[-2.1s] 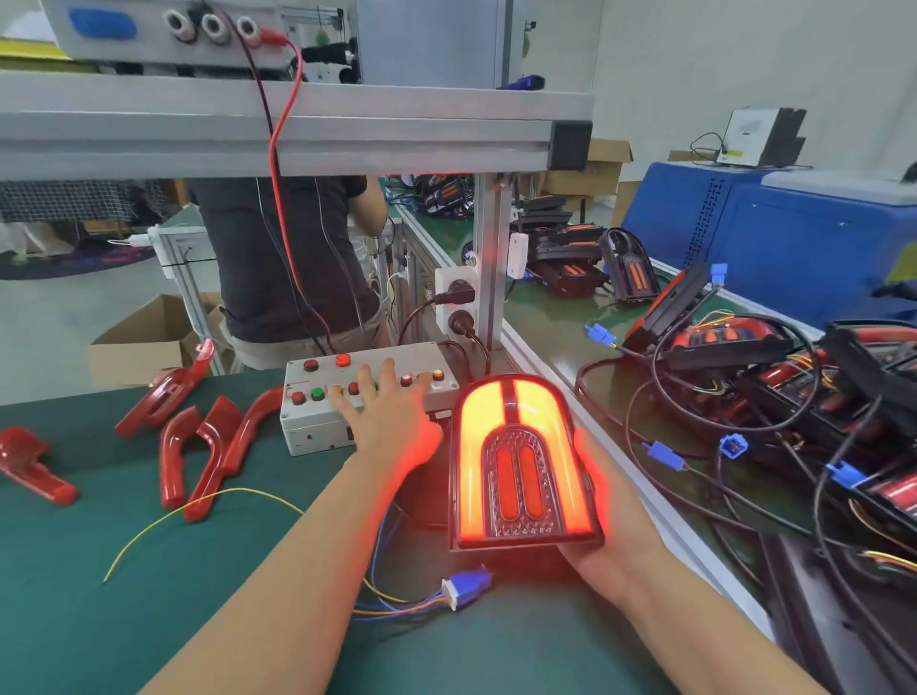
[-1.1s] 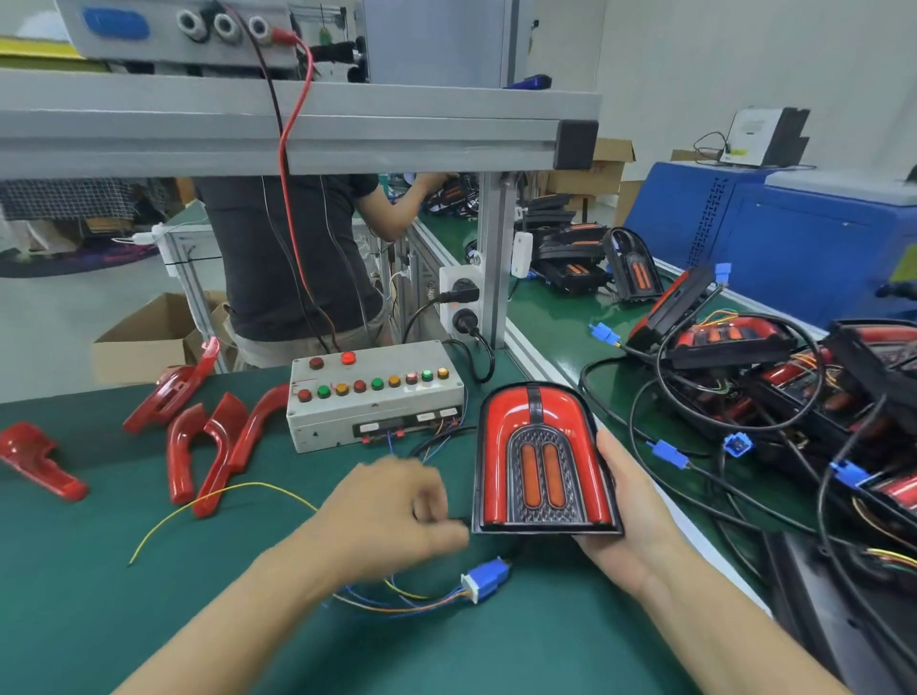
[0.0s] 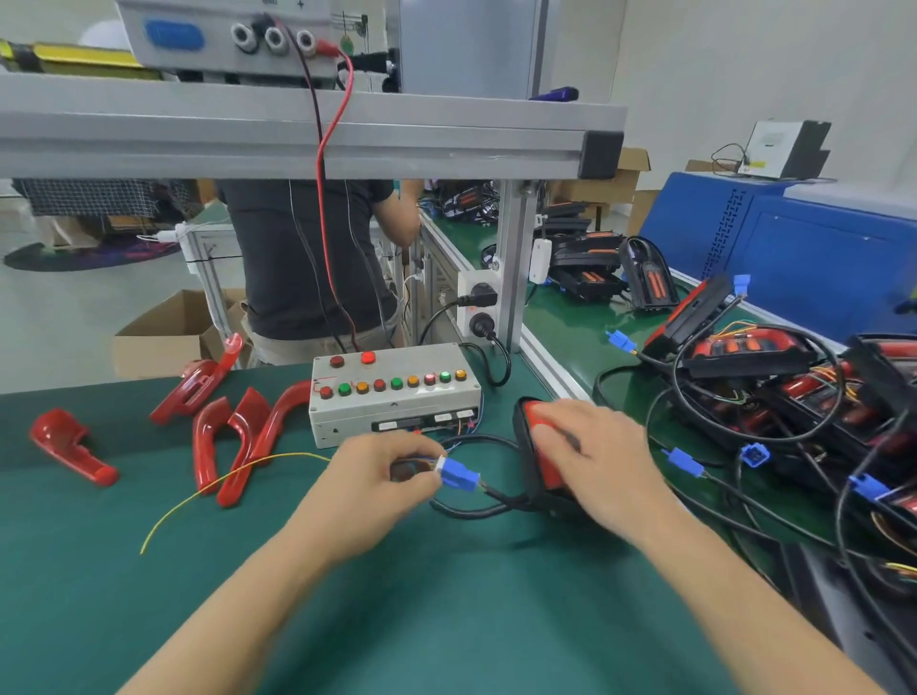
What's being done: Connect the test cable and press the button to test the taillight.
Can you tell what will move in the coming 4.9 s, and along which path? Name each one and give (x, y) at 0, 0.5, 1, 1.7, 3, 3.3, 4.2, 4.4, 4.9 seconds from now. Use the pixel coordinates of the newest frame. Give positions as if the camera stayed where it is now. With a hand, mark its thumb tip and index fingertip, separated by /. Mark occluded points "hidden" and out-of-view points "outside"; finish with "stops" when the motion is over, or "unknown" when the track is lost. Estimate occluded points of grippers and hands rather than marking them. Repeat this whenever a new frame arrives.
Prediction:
red and black taillight: (552, 456) (585, 458) (585, 458) (576, 459) (618, 364) (625, 369) (583, 419) (589, 422) (607, 445)
colored test wires with white connector: (418, 464) (424, 470) (421, 499) (378, 503) (493, 374) (489, 370) (474, 453) (460, 443) (477, 435)
left hand: (435, 476)/(453, 470) (448, 485)/(464, 478) (425, 529)/(448, 476) (502, 543)/(507, 493) (476, 444)/(512, 399) (508, 447)/(475, 390) (442, 412)/(446, 422) (430, 379)/(438, 389) (493, 398)/(502, 402)
right hand: (538, 423)/(533, 423) (447, 480)/(443, 479) (463, 522)/(477, 500) (585, 452)/(619, 459) (643, 364)/(607, 357) (647, 364)/(610, 360) (593, 419)/(561, 415) (601, 421)/(569, 416) (656, 472)/(594, 432)

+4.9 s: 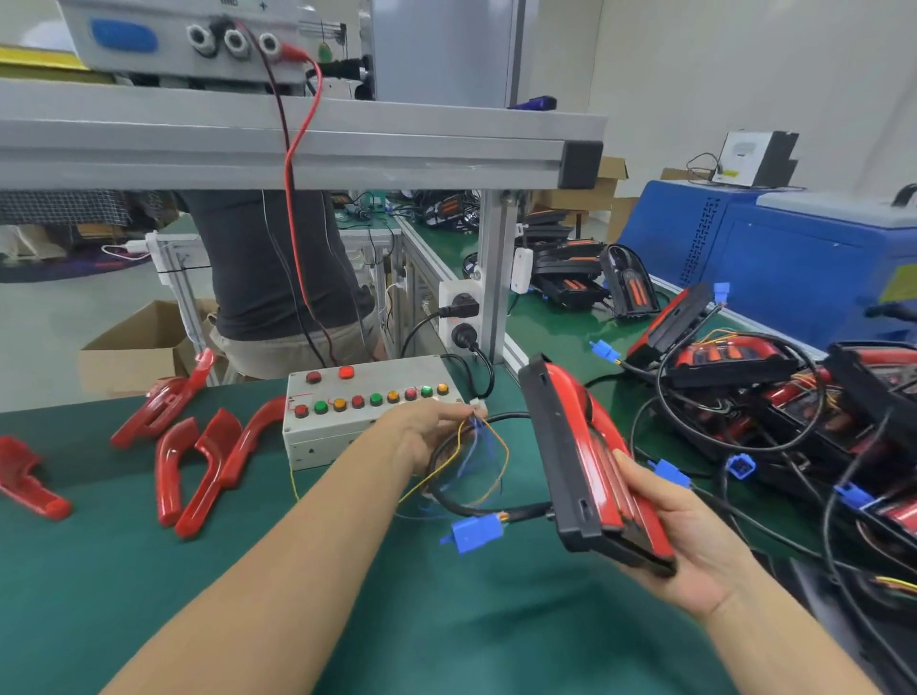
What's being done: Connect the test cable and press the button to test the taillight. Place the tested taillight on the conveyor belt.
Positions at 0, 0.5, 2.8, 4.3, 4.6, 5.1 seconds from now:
red and black taillight: (595, 466) (588, 425) (748, 311) hidden hidden hidden
colored test wires with white connector: (461, 451) (452, 524) (404, 505) (377, 528) (367, 540) (367, 540)
left hand: (477, 413)/(486, 416) (490, 456)/(504, 444) (334, 599)/(373, 532) (309, 463)/(307, 419) (170, 508)/(181, 452) outside
right hand: (646, 495)/(580, 449) (626, 445)/(569, 419) (783, 295)/(852, 259) (377, 551)/(389, 574) (382, 532)/(395, 564) (386, 538)/(390, 542)

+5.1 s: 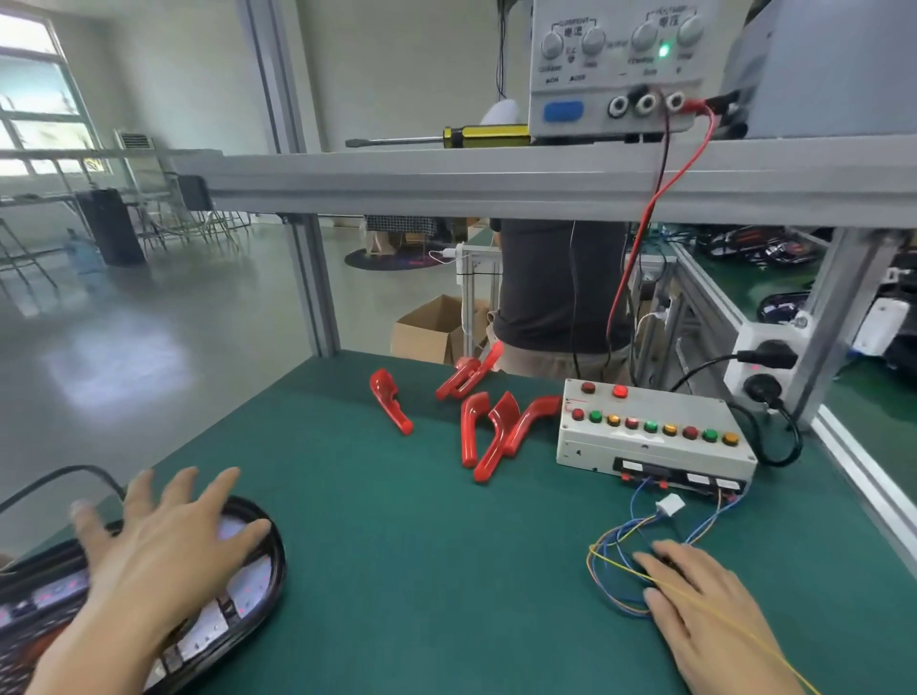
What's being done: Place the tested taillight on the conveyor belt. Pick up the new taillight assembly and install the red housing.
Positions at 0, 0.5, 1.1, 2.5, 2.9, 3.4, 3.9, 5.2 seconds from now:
black taillight assembly with cable: (193, 602) (132, 603) (353, 519) (747, 519) (812, 521) (813, 568) (829, 565) (769, 602)
curved red lens cover: (529, 420) (529, 420) (529, 420) (529, 420) (529, 420) (529, 420) (529, 420) (494, 393)
curved red lens cover: (497, 434) (497, 434) (497, 434) (497, 434) (497, 434) (497, 434) (497, 434) (477, 401)
colored test wires with white connector: (638, 547) (638, 547) (638, 547) (638, 547) (638, 547) (638, 547) (713, 587) (697, 561)
left hand: (267, 505)/(233, 451) (216, 496)/(236, 489) (358, 409)/(371, 399) (476, 493)/(467, 474) (467, 438)/(471, 439) (515, 459)/(530, 442) outside (460, 411)/(464, 437)
right hand: (659, 559)/(642, 567) (645, 550)/(644, 574) (609, 653)/(644, 577) (915, 518)/(715, 456) outside/(785, 454) (829, 522)/(802, 549) (839, 525)/(811, 551) (752, 534)/(769, 547)

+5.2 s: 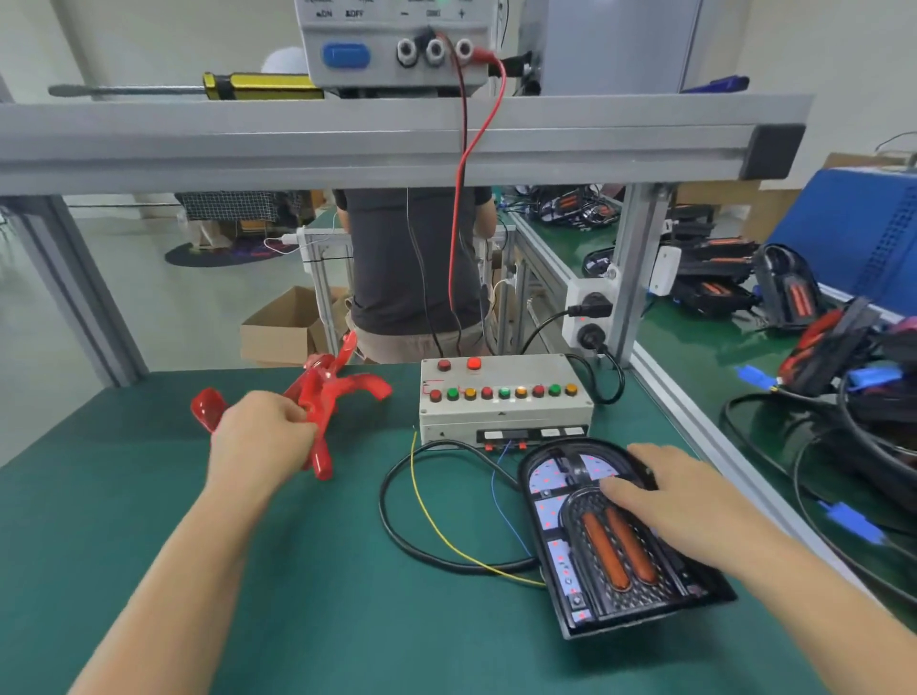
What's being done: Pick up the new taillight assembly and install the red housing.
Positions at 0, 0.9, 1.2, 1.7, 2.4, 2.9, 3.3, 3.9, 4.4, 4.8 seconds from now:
black taillight assembly with cable: (616, 533) (601, 568) (601, 568) (602, 528) (620, 501) (612, 475) (624, 480) (619, 479) (612, 476) (618, 461)
curved red lens cover: (341, 393) (547, 364) (608, 373) (632, 467) (553, 489) (568, 482) (567, 481) (559, 483) (559, 476) (557, 453)
curved red lens cover: (318, 408) (388, 442) stops
left hand: (302, 423)/(309, 453) (563, 403)/(580, 408) (534, 413)/(544, 407) (555, 439)/(577, 453) (543, 414)/(577, 438) (552, 406)/(538, 390) (565, 408)/(562, 398) (555, 409)/(552, 396) (568, 417)/(552, 398) (618, 518)/(571, 427)
right hand: (596, 477)/(610, 483) (521, 448)/(519, 416) (603, 448)/(597, 455) (644, 512)/(627, 438) (589, 655)/(596, 551) (657, 576)/(622, 580) (619, 592)/(591, 533) (605, 603)/(587, 532) (611, 590)/(583, 529) (600, 565)/(587, 512)

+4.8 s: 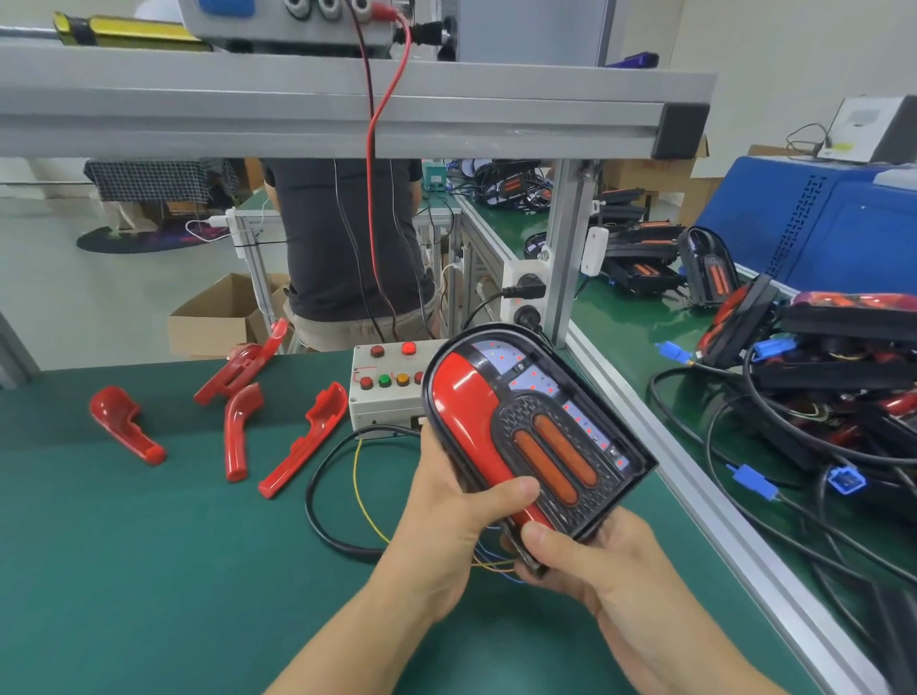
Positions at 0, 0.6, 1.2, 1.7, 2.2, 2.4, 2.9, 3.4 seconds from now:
black taillight assembly with cable: (536, 441) (510, 467) (523, 501) (523, 502) (479, 517) (492, 528) (519, 503) (512, 509)
curved red lens cover: (480, 437) (460, 467) (471, 507) (471, 507) (451, 506) (461, 530) (464, 504) (461, 507)
curved red lens cover: (125, 424) (125, 424) (125, 424) (116, 416) (353, 384) (433, 376) (557, 449) (535, 463)
left hand: (538, 498)/(496, 410) (494, 497)/(474, 439) (218, 401)/(205, 411) (145, 443)/(97, 444) (404, 405)/(413, 411) (490, 418)/(502, 413) (448, 429)/(442, 450) (479, 419)/(462, 427)
right hand: (518, 545)/(509, 494) (583, 465)/(597, 423) (543, 492)/(530, 465) (546, 494)/(530, 487) (435, 461)/(427, 427) (449, 447)/(439, 404) (582, 485)/(587, 493) (547, 498)/(556, 503)

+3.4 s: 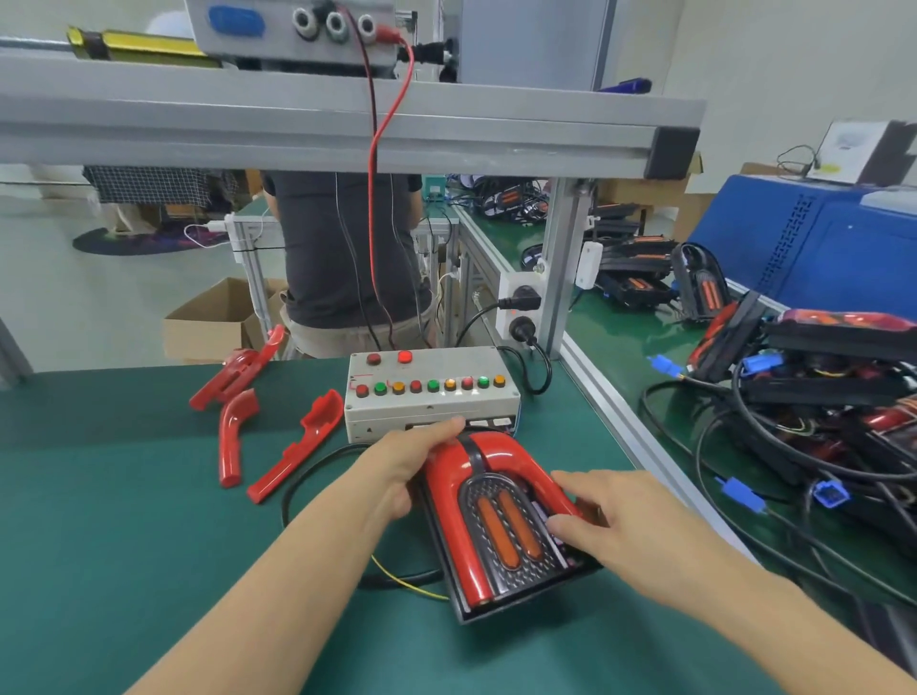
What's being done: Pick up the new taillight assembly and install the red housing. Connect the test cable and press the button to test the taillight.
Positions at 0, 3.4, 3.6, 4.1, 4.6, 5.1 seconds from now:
black taillight assembly with cable: (504, 519) (661, 453) (637, 438) (601, 449) (591, 458) (588, 461)
curved red lens cover: (454, 516) (615, 413) (600, 390) (565, 416) (542, 448) (552, 449)
curved red lens cover: (527, 473) (712, 452) (680, 441) (643, 445) (625, 452) (611, 442)
left hand: (473, 429)/(456, 436) (427, 403)/(437, 396) (379, 433)/(390, 423) (498, 506)/(493, 489) (418, 442)/(421, 442) (516, 470)/(524, 467)
right hand: (539, 509)/(548, 513) (712, 417)/(672, 419) (672, 414)/(657, 419) (636, 415)/(621, 429) (612, 419)/(587, 450) (586, 411)/(571, 409)

